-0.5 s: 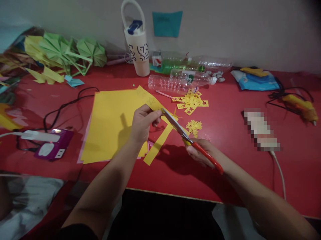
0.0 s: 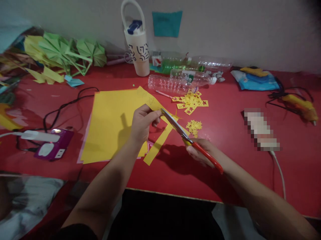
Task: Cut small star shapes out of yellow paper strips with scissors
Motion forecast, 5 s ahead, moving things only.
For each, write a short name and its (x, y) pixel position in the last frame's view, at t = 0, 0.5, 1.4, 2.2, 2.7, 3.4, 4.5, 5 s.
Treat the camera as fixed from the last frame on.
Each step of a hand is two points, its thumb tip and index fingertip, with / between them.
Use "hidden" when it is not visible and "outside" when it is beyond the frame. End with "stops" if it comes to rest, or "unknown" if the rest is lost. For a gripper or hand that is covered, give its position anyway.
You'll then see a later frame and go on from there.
yellow paper strip with drawn stars: (151, 100) (149, 103) (145, 116) (144, 115) (146, 108) (154, 96) (160, 103) (165, 103)
left hand: (160, 112)/(160, 112) (160, 112)/(158, 117) (167, 112)/(166, 121) (168, 111)/(165, 122) (166, 111)/(164, 122) (161, 110)/(160, 112) (163, 114)/(159, 116) (162, 111)/(158, 113)

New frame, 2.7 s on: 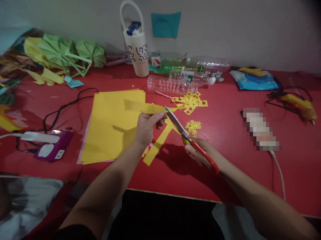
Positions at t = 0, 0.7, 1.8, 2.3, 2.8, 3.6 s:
yellow paper strip with drawn stars: (145, 108) (153, 97) (159, 104) (164, 103) stops
left hand: (165, 112)/(163, 122) (160, 110)/(160, 112) (162, 114)/(158, 117) (161, 112)/(157, 113) stops

